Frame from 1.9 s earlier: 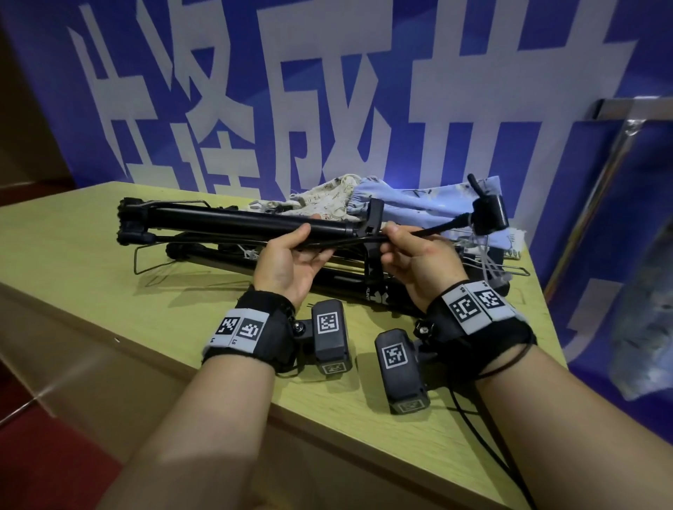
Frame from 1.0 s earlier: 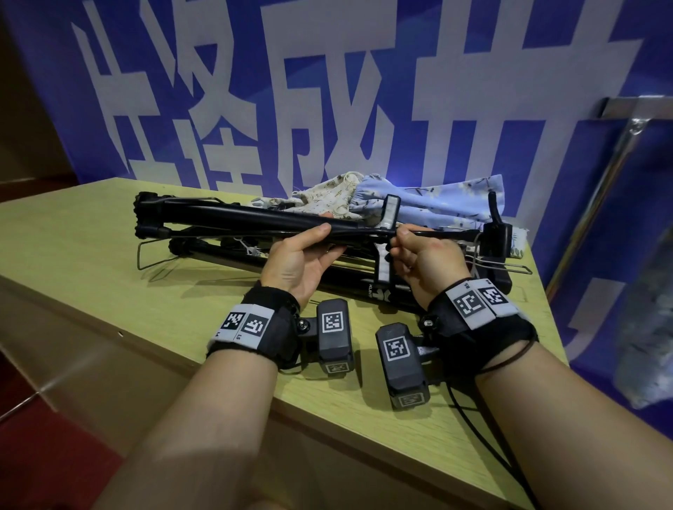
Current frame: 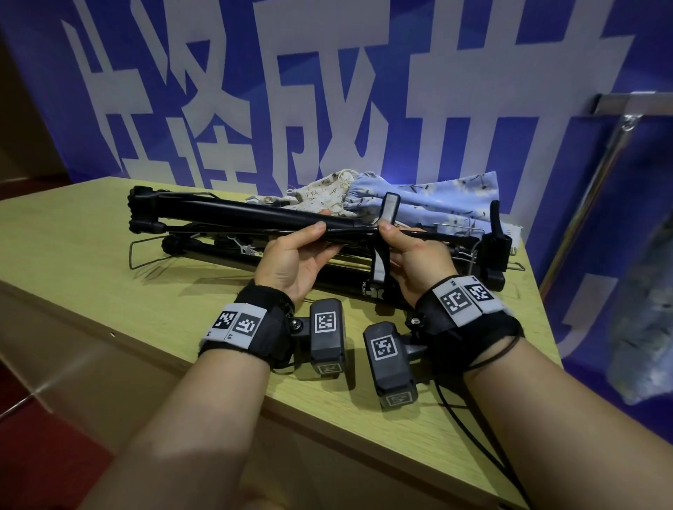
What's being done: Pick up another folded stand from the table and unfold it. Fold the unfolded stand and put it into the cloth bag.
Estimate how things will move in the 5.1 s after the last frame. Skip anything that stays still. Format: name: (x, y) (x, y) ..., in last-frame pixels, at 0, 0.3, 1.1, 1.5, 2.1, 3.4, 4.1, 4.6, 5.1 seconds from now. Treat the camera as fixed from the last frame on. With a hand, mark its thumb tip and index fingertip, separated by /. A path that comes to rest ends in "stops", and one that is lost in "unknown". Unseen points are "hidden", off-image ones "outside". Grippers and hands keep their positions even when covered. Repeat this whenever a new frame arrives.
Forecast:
black hand pump with hose and folding wire foot (stand): (285, 220) (287, 222) (184, 226) (131, 246) (103, 260) (246, 251) (239, 278) (247, 274) (246, 275)
small metal inflation needle: hidden hidden (320, 304) (320, 304) (311, 308) hidden (410, 222) (403, 221) (388, 224)
left hand: (324, 227)/(323, 214) (324, 227)/(324, 214) (262, 211)/(263, 207) (225, 216)/(226, 217) (206, 228)/(206, 229) (305, 236)/(307, 264) (381, 188)/(393, 190) (382, 202)/(406, 203) (371, 205)/(390, 201)
right hand: (376, 224)/(374, 230) (377, 226)/(370, 227) (338, 267)/(335, 269) unknown

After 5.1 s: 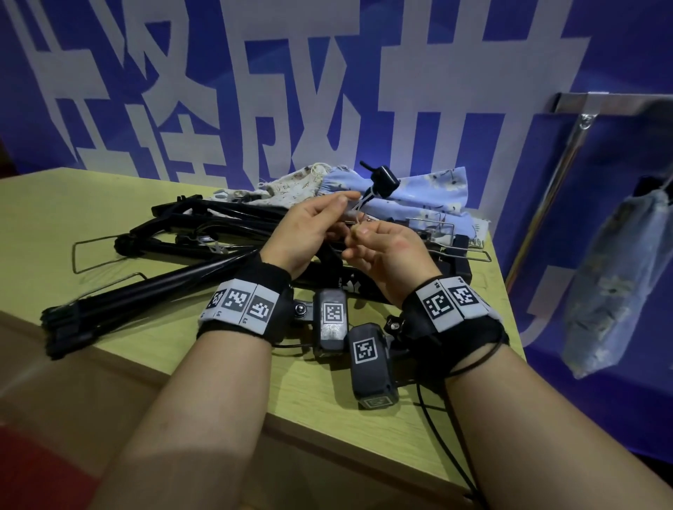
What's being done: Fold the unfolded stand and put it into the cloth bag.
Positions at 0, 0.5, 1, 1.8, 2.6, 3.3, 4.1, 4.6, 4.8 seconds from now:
left hand: (341, 199)/(361, 196) (338, 199)/(356, 198) (340, 204)/(361, 207) (339, 209)/(356, 210) (341, 209)/(357, 209) (345, 217)/(358, 214) (345, 223)/(361, 223) (345, 223)/(360, 222) (345, 219)/(358, 214)
right hand: (353, 230)/(349, 233) (356, 233)/(354, 234) (363, 228)/(361, 228) (359, 226)/(357, 231) (352, 228)/(348, 232) (356, 227)/(348, 226) (355, 226)/(356, 227) (357, 229)/(359, 204) (363, 223)/(359, 210)

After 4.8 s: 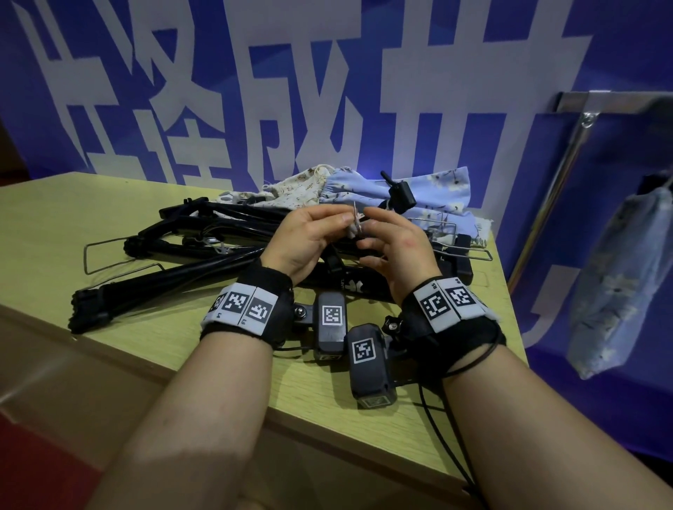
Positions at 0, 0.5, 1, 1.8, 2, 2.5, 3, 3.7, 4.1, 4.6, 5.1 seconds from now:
black hand pump with hose and folding wire foot (stand): (217, 269) (224, 263) (236, 262) (235, 237) (282, 191) (406, 133) (465, 153) (513, 161) (518, 171) (504, 184) (507, 183)
left hand: (346, 219)/(359, 214) (295, 183)/(308, 188) (306, 256)/(299, 245) (325, 137)/(313, 144) (300, 18)/(313, 74) outside/(303, 12) (351, 97)/(380, 123) (389, 168)/(382, 177) (367, 190)/(358, 198) (353, 191)/(343, 195) (361, 194)/(359, 198)
right hand: (364, 223)/(359, 210) (374, 234)/(371, 230) (384, 227)/(383, 216) (414, 177)/(413, 159) (463, 146)/(449, 135) (523, 163)/(499, 222) (536, 138)/(486, 177) (551, 134)/(509, 152) (550, 152)/(512, 165) (532, 165)/(499, 176) (535, 164)/(506, 182)

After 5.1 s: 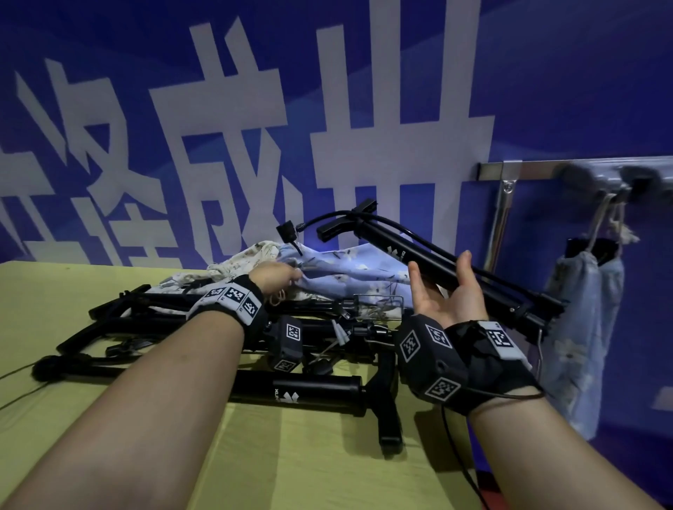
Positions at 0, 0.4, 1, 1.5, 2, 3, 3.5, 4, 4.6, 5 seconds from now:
black hand pump with hose and folding wire foot (stand): (436, 265) (439, 256) (421, 270) (429, 278) (312, 262) (365, 286) (363, 282) (347, 283) (345, 311) (337, 303)
light blue floral drawstring bag: (347, 268) (313, 263) (256, 350) (179, 370) outside (28, 423) (62, 412) (35, 426) (19, 412) (46, 409)
left hand: (302, 275)/(300, 280) (256, 219)/(264, 222) (214, 316)/(209, 313) (167, 243)/(194, 264) outside (152, 293)/(133, 319) (126, 323)/(145, 280) (105, 322)/(132, 292) (102, 299)/(114, 259) (112, 307)/(126, 274)
right hand: (459, 246)/(436, 263) (469, 235)/(430, 259) (452, 229)/(411, 249) (464, 243)/(420, 263) (333, 232)/(310, 260) (386, 258)/(369, 277) (391, 249)/(374, 274) (383, 258)/(369, 275) (360, 282)/(352, 295) (361, 275)/(358, 291)

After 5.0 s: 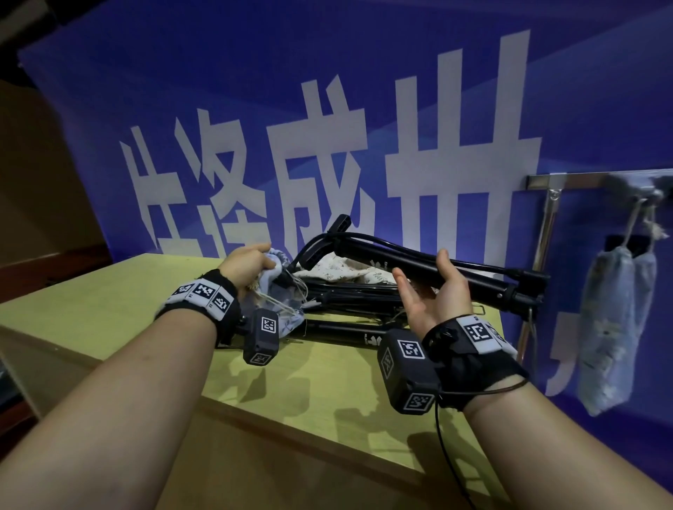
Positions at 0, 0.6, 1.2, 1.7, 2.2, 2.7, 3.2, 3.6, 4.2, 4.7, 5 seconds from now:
black hand pump with hose and folding wire foot (stand): (415, 268) (403, 268) (383, 270) (362, 271) (358, 241) (359, 219) (319, 226) (328, 223) (342, 210) (358, 208) (365, 205)
light blue floral drawstring bag: (276, 300) (283, 296) (295, 296) (303, 313) (326, 314) (326, 320) (313, 317) (317, 320) (333, 320) (341, 322) (341, 323)
left hand: (266, 270)/(268, 252) (271, 260)/(279, 245) (274, 246)/(274, 227) (301, 238)/(310, 215) (347, 193)/(361, 220) (347, 125)/(350, 186) (311, 127)/(316, 179) (327, 149)/(335, 178) (335, 146)/(348, 172) (356, 151)/(364, 174) (365, 156)/(371, 182)
right hand: (434, 247)/(428, 264) (428, 249)/(424, 267) (392, 255)/(394, 259) (367, 252)/(360, 263) (362, 227)/(362, 224) (365, 219)/(357, 200) (345, 249)/(328, 217) (371, 223)/(366, 219) (368, 218)/(367, 263) (409, 232)/(418, 202) (412, 262)/(399, 250)

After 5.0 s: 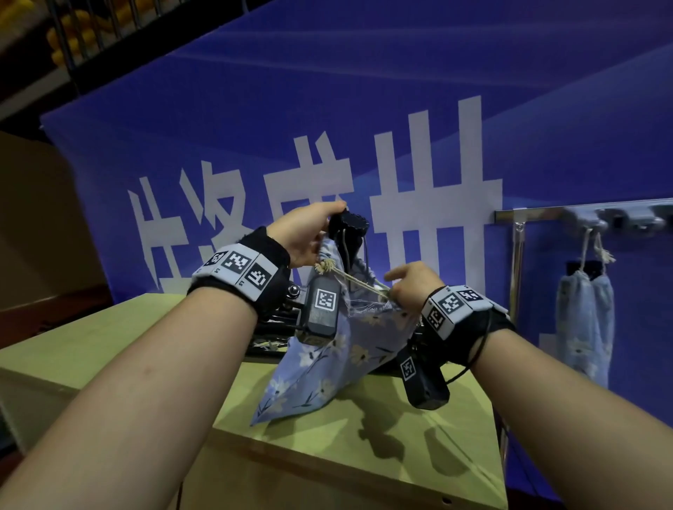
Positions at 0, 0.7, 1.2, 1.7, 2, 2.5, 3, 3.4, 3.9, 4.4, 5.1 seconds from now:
black hand pump with hose and folding wire foot (stand): (347, 244) (360, 248) (356, 259) (349, 247) (351, 248) (353, 267) (352, 265) (359, 267) (364, 279) (354, 272) (352, 274)
light blue floral drawstring bag: (331, 347) (334, 353) (315, 350) (319, 345) (319, 345) (302, 348) (294, 343) (299, 337) stops
left hand: (345, 205)/(350, 226) (360, 212)/(369, 237) (358, 229)/(354, 236) (337, 223)/(342, 228) (338, 223)/(344, 229) (347, 233)/(344, 237) (354, 244)/(356, 245) (371, 235)/(360, 241) (378, 262)/(368, 250) (360, 255)/(360, 242) (364, 261)/(361, 247)
right hand: (391, 291)/(381, 281) (408, 257)/(400, 258) (402, 222)/(406, 227) (363, 271)/(393, 248) (356, 303)/(375, 274) (392, 246)/(411, 226) (380, 215)/(405, 212) (383, 213)/(414, 204) (377, 192)/(403, 214) (392, 199)/(416, 211) (401, 198)/(415, 209)

